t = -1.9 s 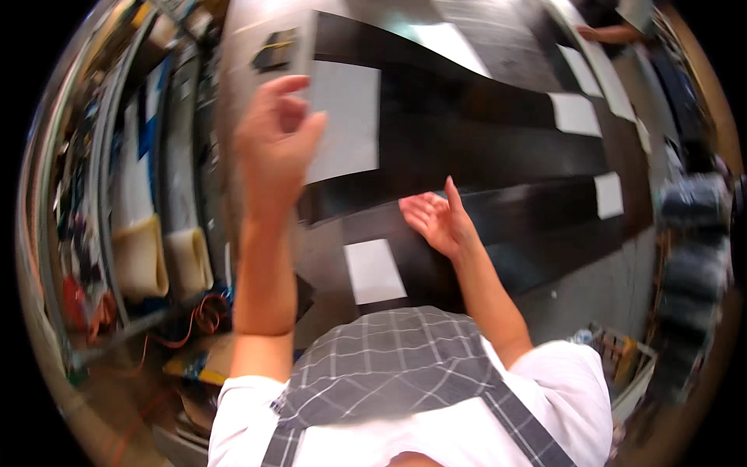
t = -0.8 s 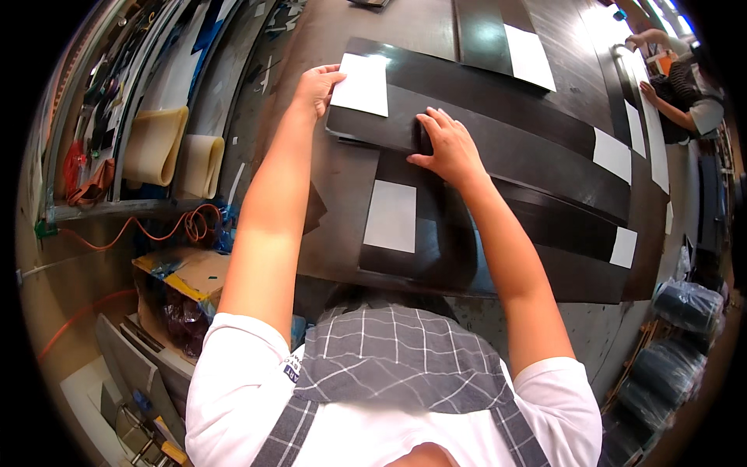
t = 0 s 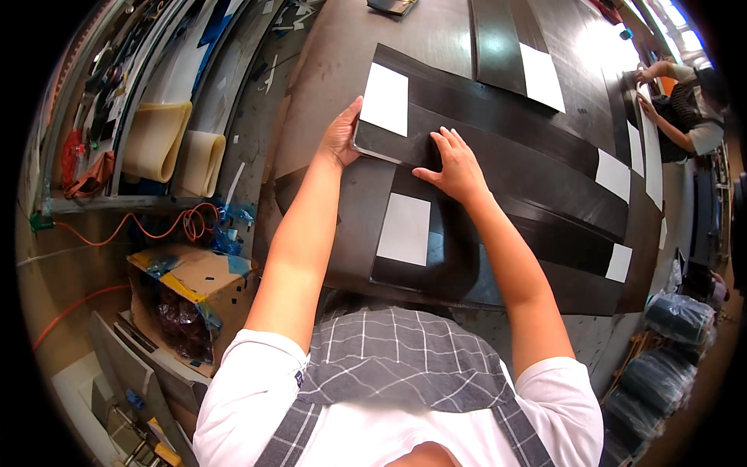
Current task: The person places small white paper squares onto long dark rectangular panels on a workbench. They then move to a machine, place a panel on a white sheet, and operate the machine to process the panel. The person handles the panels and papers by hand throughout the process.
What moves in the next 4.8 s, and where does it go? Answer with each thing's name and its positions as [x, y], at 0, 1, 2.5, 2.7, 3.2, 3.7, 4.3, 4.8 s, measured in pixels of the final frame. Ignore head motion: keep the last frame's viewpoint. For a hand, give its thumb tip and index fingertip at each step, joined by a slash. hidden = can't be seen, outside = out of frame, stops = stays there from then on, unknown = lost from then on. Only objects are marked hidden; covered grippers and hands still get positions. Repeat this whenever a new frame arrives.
long dark panel: [508, 142] [507, 145] [653, 266] [621, 261] [518, 262] [508, 246] [575, 300] [575, 300]
white paper square: [385, 99] [389, 100] [276, 48] [280, 119] [486, 275] [500, 308] stops
white paper square: [299, 198] [299, 198] [299, 198] [299, 198] [299, 198] [302, 193] [408, 204] [445, 139]
left hand: [359, 98]/[377, 101] [359, 117]/[381, 105] [166, 175]/[165, 115] [199, 148]/[194, 123] [382, 244]/[370, 245] [330, 217]/[316, 205] [395, 216]/[395, 212] [401, 92]/[400, 103]
right hand: [418, 171]/[437, 134] [426, 163]/[441, 131] [565, 210]/[555, 200] [592, 226]/[590, 211] [575, 307]/[573, 308] [575, 294]/[567, 309] [459, 218]/[447, 237] [463, 160]/[464, 164]

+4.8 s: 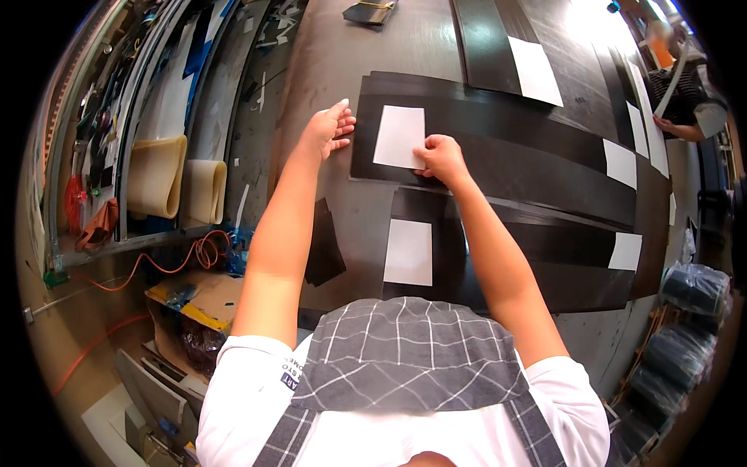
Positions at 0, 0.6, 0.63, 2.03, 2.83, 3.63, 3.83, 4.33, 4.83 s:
long dark panel: [508, 142] [512, 148] [512, 147] [492, 185] [499, 215] stops
white paper square: [399, 137] [380, 134] [380, 133] [359, 182] [381, 231] stops
white paper square: [324, 243] [324, 243] [324, 243] hidden [295, 217] [336, 186] [371, 127] [397, 132] [396, 132]
left hand: [345, 104]/[351, 114] [349, 98]/[364, 110] [350, 98]/[364, 111] [339, 183]/[333, 165] [285, 222]/[281, 198] [318, 195]/[316, 190] [326, 142]/[333, 121] [329, 99]/[334, 103] [329, 92]/[337, 94]
right hand: [416, 150]/[419, 154] [398, 144]/[400, 151] [397, 144]/[399, 150] [603, 227]/[600, 215] [516, 234]/[514, 244] [365, 187]/[360, 203] [392, 140]/[392, 146] [411, 140]/[410, 146] [410, 141]/[410, 146]

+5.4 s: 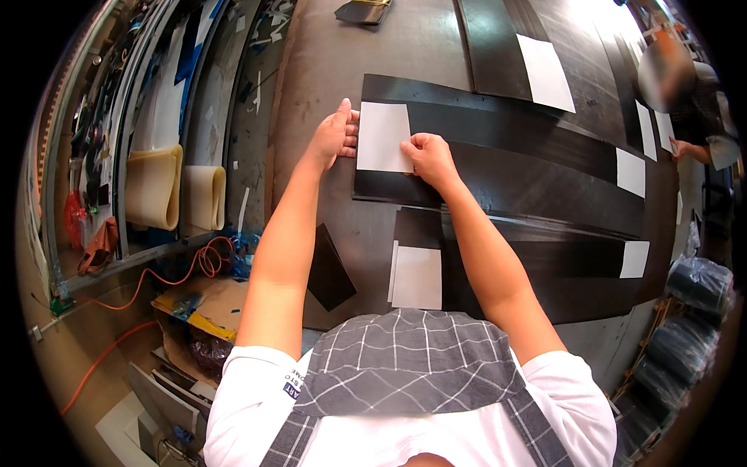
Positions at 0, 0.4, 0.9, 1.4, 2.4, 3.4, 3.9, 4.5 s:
long dark panel: [514, 152] [513, 153] [534, 171] [535, 193] [531, 279] stops
white paper square: [384, 137] [384, 136] [397, 130] [535, 346] [415, 277] stops
white paper square: [330, 269] [330, 269] [330, 269] [330, 269] [321, 260] [421, 155] [386, 144] [374, 142]
left hand: [348, 101]/[365, 121] [365, 120]/[368, 122] [374, 121]/[374, 97] [415, 254]/[414, 118] [311, 268]/[296, 245] [344, 120]/[345, 123] [352, 132]/[357, 131] [336, 110]/[357, 130]
right hand: [404, 146]/[406, 151] [403, 145]/[405, 150] [440, 178]/[442, 205] [615, 237]/[616, 219] [516, 281]/[515, 288] [439, 164]/[439, 173] [405, 154]/[408, 162] [394, 151]/[396, 156]

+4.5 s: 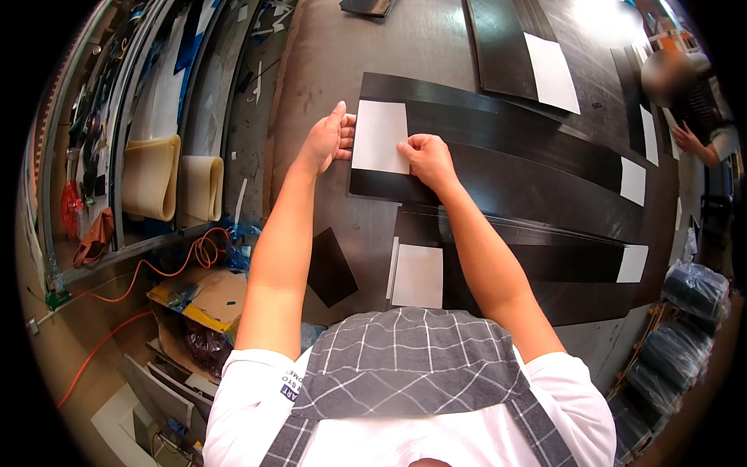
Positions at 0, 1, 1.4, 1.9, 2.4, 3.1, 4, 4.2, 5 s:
long dark panel: [514, 152] [508, 142] [529, 246] [534, 277] [538, 268] stops
long dark panel: [638, 105] [638, 105] [638, 105] [638, 105] [638, 105] [644, 86] [669, 294] [661, 256] [548, 171]
white paper square: [381, 137] [517, 281] [401, 256] [415, 265] [416, 271] stops
left hand: [344, 102]/[363, 124] [408, 284]/[355, 92] [379, 252]/[375, 234] [420, 273]/[420, 243] [481, 260]/[480, 232] [545, 226]/[543, 205] [628, 199]/[626, 188] [628, 232]/[626, 217] [480, 199]/[476, 200]
right hand: [400, 147]/[402, 152] [592, 223]/[593, 204] [607, 289]/[605, 277] [585, 298]/[577, 310] [635, 186]/[638, 191] [648, 146]/[649, 144] [657, 396]/[660, 388] [657, 368]/[660, 362] [574, 211]/[591, 190]

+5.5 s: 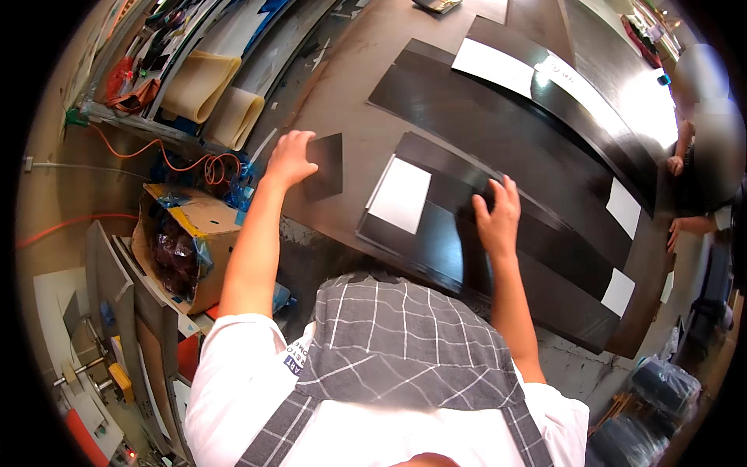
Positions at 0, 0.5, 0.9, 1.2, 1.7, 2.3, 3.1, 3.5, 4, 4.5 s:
long dark panel: [519, 140] [519, 140] [519, 140] [514, 139] [508, 129] [503, 117] [525, 110] [488, 147] [510, 248] [493, 266]
white paper square: [322, 166] [340, 158] [444, 100] [454, 118] [413, 85] [402, 78] [434, 25] [373, 69] [399, 192] [411, 188]
left hand: [312, 162]/[312, 138] [337, 160]/[333, 153] [368, 85]/[373, 76] [389, 68]/[388, 72] [393, 68]/[393, 74] [387, 49]/[395, 72] [404, 18]/outside [340, 59]/[342, 31] [378, 188]/[374, 170] [398, 174]/[396, 158]
right hand: [479, 198]/[495, 181] [402, 174]/[397, 185] [452, 120]/[446, 122] [464, 133]/[457, 136] [424, 99]/[426, 107] [414, 93]/[415, 102] [521, 191]/[489, 176] [583, 249]/[588, 245] [553, 326]/[550, 334] [579, 185]/[570, 179]

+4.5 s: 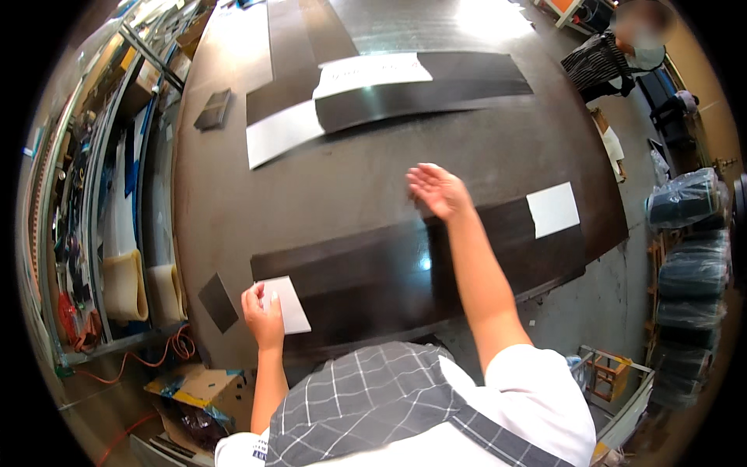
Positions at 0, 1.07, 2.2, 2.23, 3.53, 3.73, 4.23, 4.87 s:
dark panel with handwritten label: [385, 93] [453, 161] [390, 255] [385, 258] [364, 293] [377, 286] [383, 285] [385, 285]
white paper square: [218, 302] [218, 302] [218, 302] [218, 302] [294, 312] [326, 300] [326, 291] [308, 298]
left hand: [273, 296]/[263, 286] [272, 205]/[272, 202] [304, 305]/[310, 294] [299, 313]/[300, 304] [251, 319]/[253, 309] [257, 301]/[265, 295] [295, 349]/[290, 332] [294, 353]/[293, 347]
right hand: [431, 164]/[421, 166] [488, 177]/[492, 169] [611, 228]/[615, 223] [600, 220]/[605, 215] [302, 329]/[302, 327] [334, 312]/[335, 312] [336, 301]/[341, 302] [318, 306]/[325, 306]

